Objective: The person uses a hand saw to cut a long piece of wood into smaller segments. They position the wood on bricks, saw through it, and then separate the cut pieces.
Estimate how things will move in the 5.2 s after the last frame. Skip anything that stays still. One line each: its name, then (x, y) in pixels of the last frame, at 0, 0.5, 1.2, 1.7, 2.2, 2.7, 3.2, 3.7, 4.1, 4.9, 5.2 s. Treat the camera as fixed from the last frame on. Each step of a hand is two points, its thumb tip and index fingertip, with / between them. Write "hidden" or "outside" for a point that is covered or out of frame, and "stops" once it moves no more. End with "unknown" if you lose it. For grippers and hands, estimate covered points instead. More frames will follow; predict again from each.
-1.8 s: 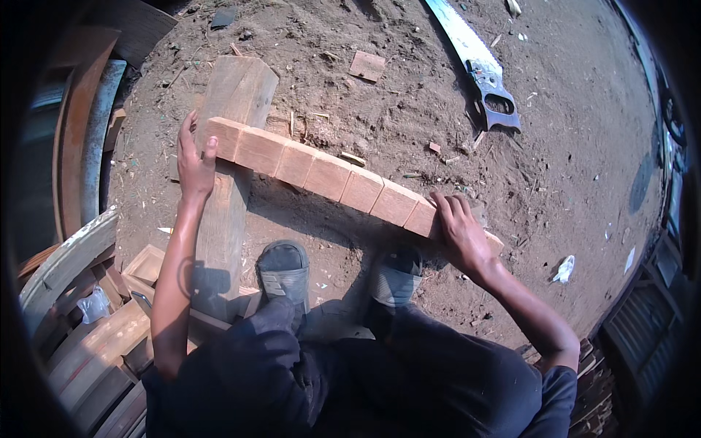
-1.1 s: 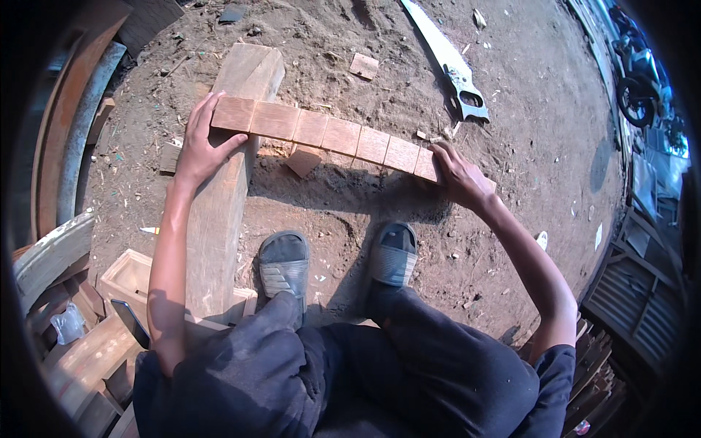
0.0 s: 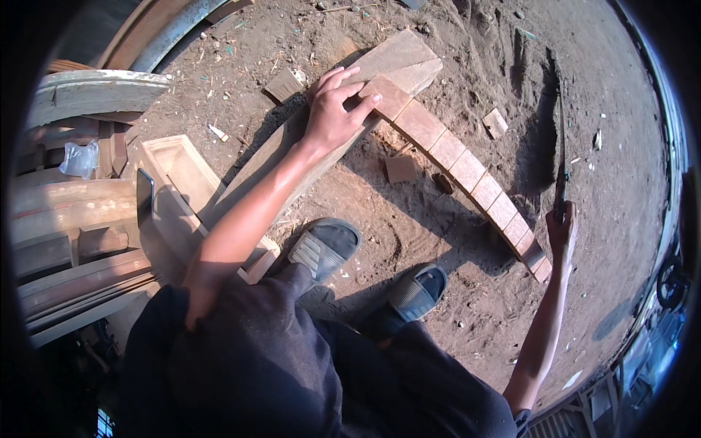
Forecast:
long marked wooden plank: (468, 171) (460, 150) (463, 121) (476, 138) (469, 149) (475, 173) (469, 172) (469, 172) (474, 172) (476, 163) (479, 171)
hand saw: (560, 142) (544, 134) (479, 107) (488, 115) (478, 124) (533, 166) (524, 173) (526, 169) (448, 134) (427, 136) (415, 136)
left hand: (375, 98)/(364, 84) (382, 75)/(381, 70) (396, 76)/(380, 65) (392, 78)/(371, 69) (383, 80)/(365, 69) (370, 73)/(379, 81) unknown
right hand: (555, 213)/(561, 202) (541, 229)/(539, 226) (500, 196)/(499, 201) (501, 206)/(496, 218) (490, 214)/(485, 229) (515, 243)/(508, 250) (499, 245)/(494, 250) (505, 245)/(499, 247) (450, 230)/(452, 242) (440, 234)/(449, 244) (430, 236)/(442, 250)

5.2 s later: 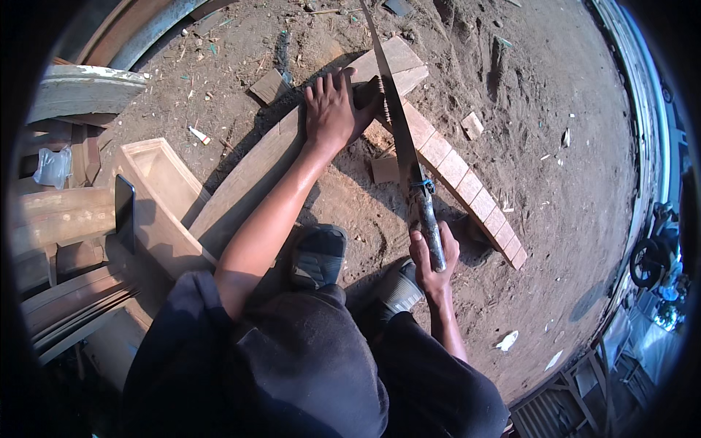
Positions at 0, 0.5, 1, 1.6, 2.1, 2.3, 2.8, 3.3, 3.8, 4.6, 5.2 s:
left hand: (374, 102)/(343, 68) (342, 105)/(340, 75) (349, 102)/(339, 99) (348, 101)/(341, 94) (343, 104)/(336, 96) (346, 102)/(336, 95) (343, 101)/(333, 93) (348, 99)/(338, 92) (360, 99)/(344, 89) (344, 98)/(339, 86) (347, 100)/(339, 92)
right hand: (418, 232)/(428, 245) (420, 227)/(426, 235) (419, 225)/(422, 236) (415, 225)/(415, 235) (410, 222)/(411, 228) (413, 231)/(414, 238) (413, 226)/(414, 231) stops

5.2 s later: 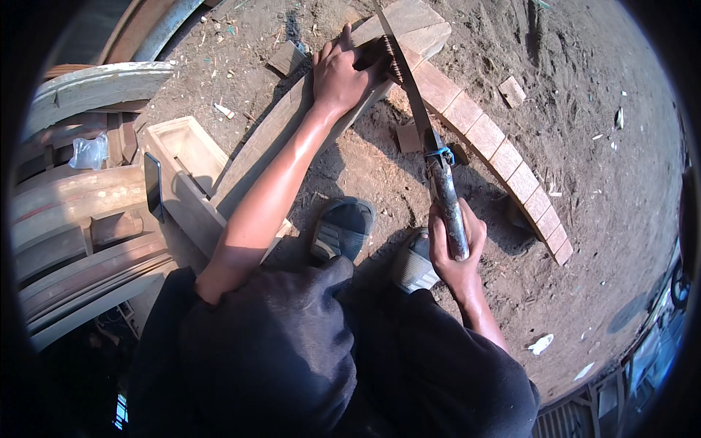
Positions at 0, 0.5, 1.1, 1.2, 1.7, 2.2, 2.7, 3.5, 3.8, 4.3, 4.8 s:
hand saw: (419, 114) (413, 96) (418, 111) (414, 98) (413, 101) (420, 113) (419, 109) (412, 106) (425, 117) (415, 101) (423, 110)
left hand: (364, 66)/(356, 58) (354, 66)/(352, 55) (357, 67)/(354, 58) (357, 67)/(352, 61) (371, 65)/(350, 35) (365, 63)/(350, 28) (370, 64)/(361, 41) (373, 59)/(352, 24) (367, 67)/(359, 36) (371, 69)/(360, 44) (372, 61)/(368, 42)
right hand: (435, 212)/(435, 207) (438, 202)/(439, 197) (434, 213)/(435, 208) (435, 211)/(435, 207) (433, 203)/(432, 200) (438, 210)/(438, 209) (438, 204)/(438, 200) (436, 204)/(438, 198) (444, 211)/(445, 209) (438, 192)/(438, 189) (442, 210)/(442, 203)

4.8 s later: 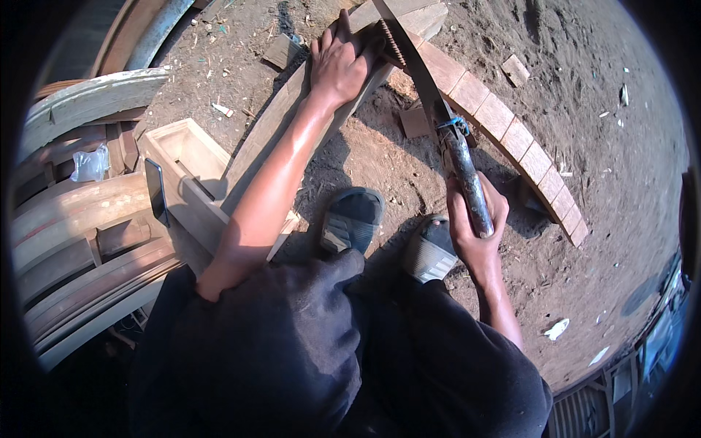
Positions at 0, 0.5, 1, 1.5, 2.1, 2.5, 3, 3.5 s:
left hand: (371, 46)/(365, 28) (375, 48)/(358, 41) (365, 52)/(352, 47) (358, 56)/(347, 55) (369, 47)/(353, 41) (365, 52)/(353, 46) (364, 52)/(353, 46) (379, 58)/(369, 24)
right hand: (454, 194)/(454, 187) (459, 206)/(461, 196) (458, 204)/(471, 185) (450, 197)/(454, 186) (456, 198)/(464, 187) (452, 193)/(461, 180) (451, 206)/(451, 198) (446, 200)/(447, 194)

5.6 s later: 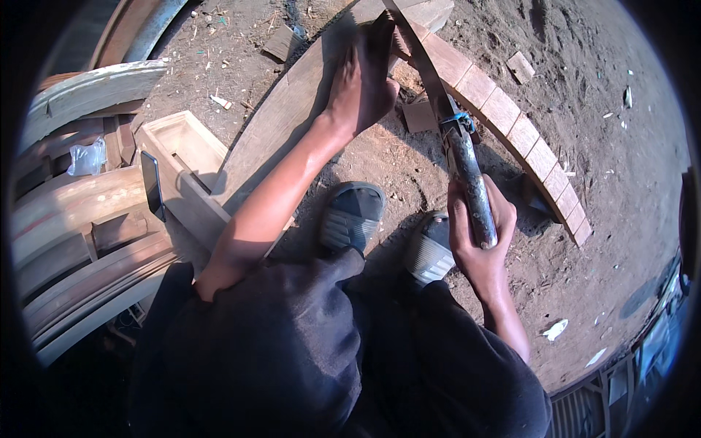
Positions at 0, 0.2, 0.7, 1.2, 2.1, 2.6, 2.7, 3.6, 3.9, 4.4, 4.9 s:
hand saw: (435, 90) (438, 98) (432, 85) (439, 92) (436, 86) (441, 96) (442, 101) (439, 89) (445, 102) (431, 72) (443, 88)
left hand: (386, 80)/(393, 27) (395, 77)/(390, 24) (405, 77)/(394, 30) (395, 80)/(396, 39) (392, 26)/(379, 9) (389, 23)/(380, 19) (386, 24)/(377, 20) (384, 25)/(382, 20) (389, 30)/(383, 24) (385, 26)/(376, 18) (393, 32)/(387, 24)
right hand: (460, 202)/(466, 191) (455, 211)/(458, 204) (452, 192)/(455, 185) (459, 210)/(467, 187) (460, 185)/(459, 178) (463, 194)/(465, 187) (463, 201)/(465, 197) (461, 190)/(462, 188) (466, 205)/(468, 196) (459, 169)/(458, 166) (463, 190)/(463, 185)

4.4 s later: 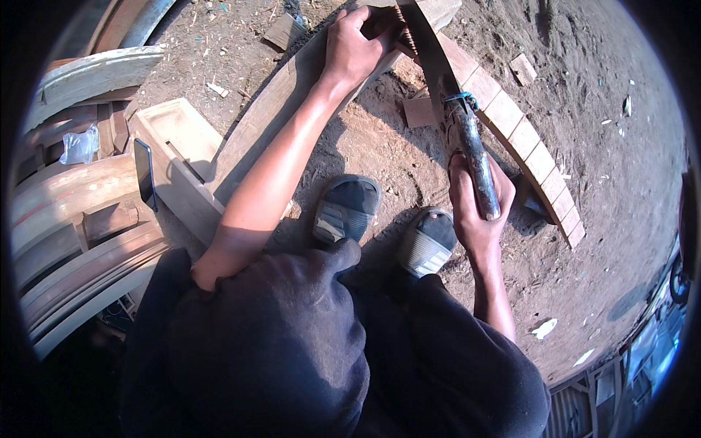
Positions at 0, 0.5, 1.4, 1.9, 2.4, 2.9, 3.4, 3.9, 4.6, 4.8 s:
hand saw: (438, 74) (450, 92) (447, 81) (439, 67) (450, 94) (455, 99) (443, 74) (455, 99) (444, 93) (448, 93)
left hand: (395, 24)/(386, 16) (402, 31)/(397, 22) (403, 26)/(397, 20) (396, 25)/(392, 19) (402, 30)/(394, 22) (410, 27)/(398, 22) (404, 27)/(387, 20) (407, 26)/(392, 20) (402, 29)/(394, 22) (400, 25)/(388, 20)
right hand: (460, 173)/(458, 170) (463, 195)/(463, 189) (464, 184)/(466, 178) (459, 155)/(457, 152) (464, 189)/(463, 186) (466, 200)/(469, 193) (462, 174)/(461, 172) (471, 200)/(472, 197) (462, 189)/(463, 184) (462, 191)/(462, 187)

